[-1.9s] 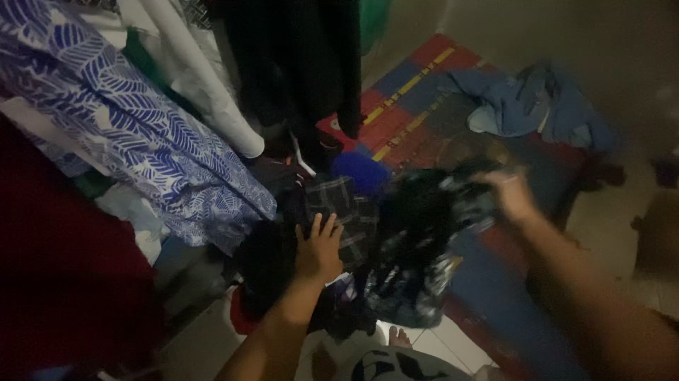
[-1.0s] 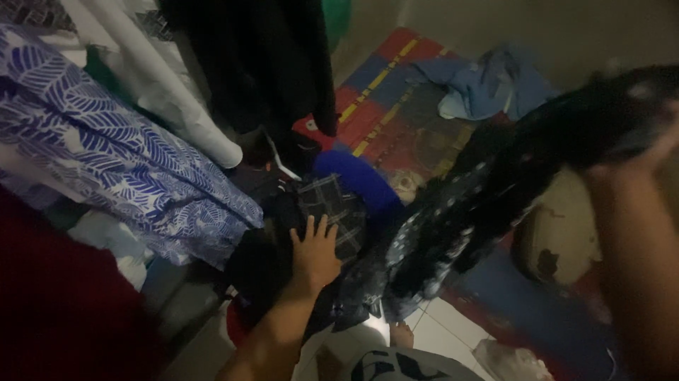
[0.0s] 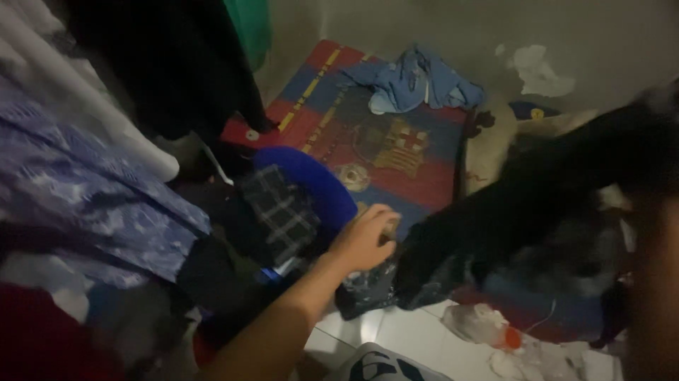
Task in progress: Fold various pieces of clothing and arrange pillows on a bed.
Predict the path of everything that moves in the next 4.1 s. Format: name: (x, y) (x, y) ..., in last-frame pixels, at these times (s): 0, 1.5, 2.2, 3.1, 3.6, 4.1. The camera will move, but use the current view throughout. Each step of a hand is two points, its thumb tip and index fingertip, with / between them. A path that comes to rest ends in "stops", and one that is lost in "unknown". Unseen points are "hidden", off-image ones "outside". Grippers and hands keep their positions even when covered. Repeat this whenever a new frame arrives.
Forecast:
dark patterned batik shirt: hidden (470, 258) (445, 264) (493, 280) (461, 272) (432, 256)
left hand: (391, 244)/(396, 216) (490, 211)/(484, 186) (495, 220)/(510, 193) (521, 222)/(509, 219) (512, 185)/(491, 205) (489, 176)/(465, 189)

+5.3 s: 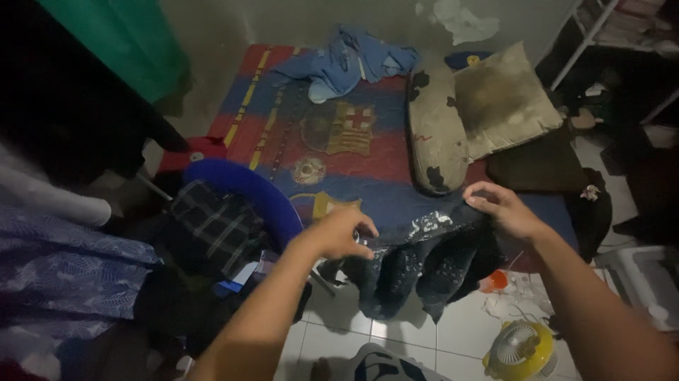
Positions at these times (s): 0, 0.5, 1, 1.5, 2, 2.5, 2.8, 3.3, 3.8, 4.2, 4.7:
dark patterned batik shirt: (422, 259) (401, 244) (399, 251) (404, 246) (415, 232) (375, 241) (408, 241) (420, 216) (440, 212) (447, 211) (461, 216)
left hand: (369, 256)/(375, 233) (352, 198)/(354, 194) (376, 225)/(373, 207) (371, 212)/(366, 206) (356, 202)/(343, 197) (430, 233)/(422, 223) (395, 239)/(396, 225) (409, 274)/(401, 263) (396, 304)/(387, 279) (345, 299)/(344, 286) (316, 259)/(322, 247)
right hand: (469, 200)/(465, 201) (457, 230)/(456, 207) (468, 227)/(465, 206) (482, 218)/(477, 204) (494, 204)/(500, 204) (427, 200)/(413, 217) (439, 185)/(429, 191) (459, 150)/(448, 160) (515, 126)/(495, 131) (531, 134)/(518, 125) (583, 122)/(582, 134)

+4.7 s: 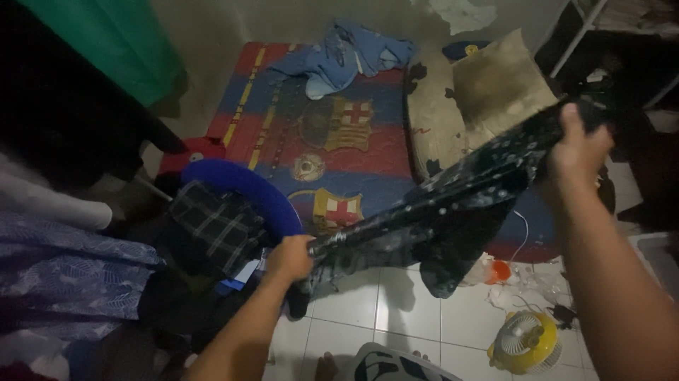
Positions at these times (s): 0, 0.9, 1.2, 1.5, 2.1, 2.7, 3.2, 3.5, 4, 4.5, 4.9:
dark patterned batik shirt: (451, 206) (426, 202) (411, 190) (397, 206) (385, 227) (375, 194) (393, 190) (375, 203) (393, 219) (384, 221) (379, 216)
left hand: (309, 257)/(315, 244) (366, 265)/(363, 246) (409, 228)/(397, 196) (380, 208)/(370, 206) (366, 212)/(384, 236) (271, 159)/(295, 162) (299, 167)/(315, 176) (339, 168)/(364, 174) (372, 206)/(368, 193) (371, 199)/(351, 196) (374, 197)/(357, 178)
right hand: (565, 108)/(564, 120) (492, 112)/(478, 118) (446, 118)/(432, 119) (454, 118)/(444, 123) (397, 134)/(392, 129) (474, 125)/(481, 119) (496, 115)/(510, 106) (420, 158)/(408, 172) (432, 153)/(416, 158) (399, 180)/(401, 158) (413, 174)/(413, 162)

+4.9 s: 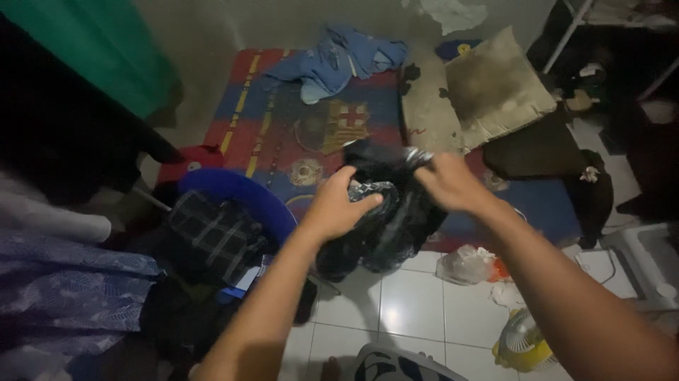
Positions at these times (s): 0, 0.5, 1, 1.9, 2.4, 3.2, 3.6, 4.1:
dark patterned batik shirt: (384, 217) (411, 204) (438, 191) (376, 234) (378, 237) (337, 220) (327, 221) (329, 204)
left hand: (378, 198)/(362, 178) (336, 228)/(320, 213) (335, 284)/(340, 255) (344, 201)/(366, 179) (343, 195)/(343, 176) (326, 168)/(327, 158) (310, 150)/(318, 141) (285, 144)/(297, 135)
right hand: (418, 174)/(418, 162) (500, 124)/(488, 130) (541, 84)/(507, 80) (420, 181)/(427, 191) (412, 167)/(412, 159) (391, 191)/(383, 172) (364, 255)/(368, 226) (411, 215)/(410, 215)

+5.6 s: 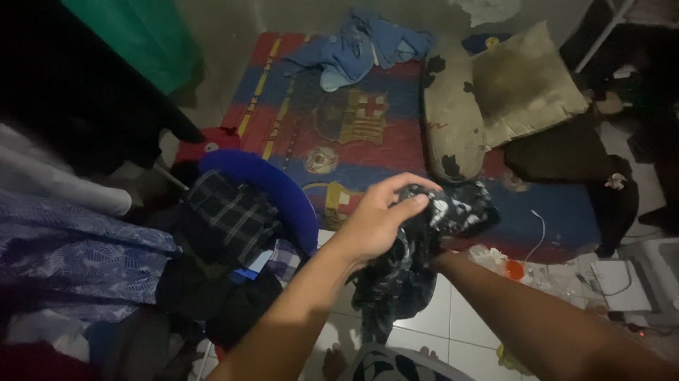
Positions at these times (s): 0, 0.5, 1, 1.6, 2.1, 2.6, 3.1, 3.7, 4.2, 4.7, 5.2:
dark patterned batik shirt: (412, 254) (388, 249) (420, 240) (430, 242) (419, 249) (418, 248) (399, 234) (377, 230) (371, 214) (371, 204) (330, 201)
left hand: (425, 201)/(439, 193) (402, 186)/(411, 178) (414, 173)/(426, 164) (387, 150)/(399, 138) (379, 152)/(390, 140) (381, 156)/(391, 145) (375, 155)/(383, 146) (338, 182)/(337, 173) (319, 168)/(321, 160) (287, 189)/(283, 184) (245, 175)/(242, 170)
right hand: (403, 221)/(393, 209) (405, 226)/(395, 216) (423, 262)/(411, 251) (421, 274)/(410, 265) (419, 277)/(409, 269) (420, 283)/(412, 275) (425, 283)/(419, 275) (414, 229)/(411, 224) (434, 194)/(421, 186) (485, 137)/(477, 131) (529, 129)/(532, 129)

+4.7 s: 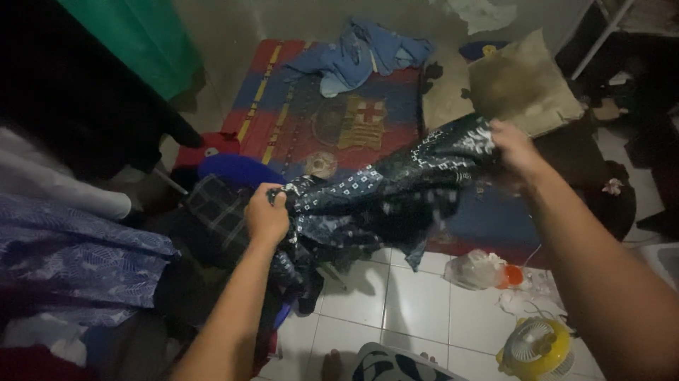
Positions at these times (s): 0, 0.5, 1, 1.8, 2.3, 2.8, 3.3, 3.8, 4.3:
dark patterned batik shirt: (366, 206) (325, 204) (334, 215) (321, 210) (316, 217) (325, 211) (327, 213) (340, 226) (365, 241)
left hand: (282, 193)/(278, 189) (240, 181)/(238, 175) (252, 173)/(255, 168) (242, 154)/(249, 147) (243, 158)/(248, 154) (254, 156)/(257, 150) (259, 159)/(259, 156) (306, 165)/(305, 157) (360, 186)/(359, 170)
right hand: (477, 136)/(469, 131) (521, 128)/(524, 128) (469, 180)/(468, 184) (467, 172)/(448, 177) (464, 189)/(457, 198) (521, 186)/(510, 186) (496, 189)/(508, 183) (473, 169)/(463, 168) (380, 205)/(364, 189)

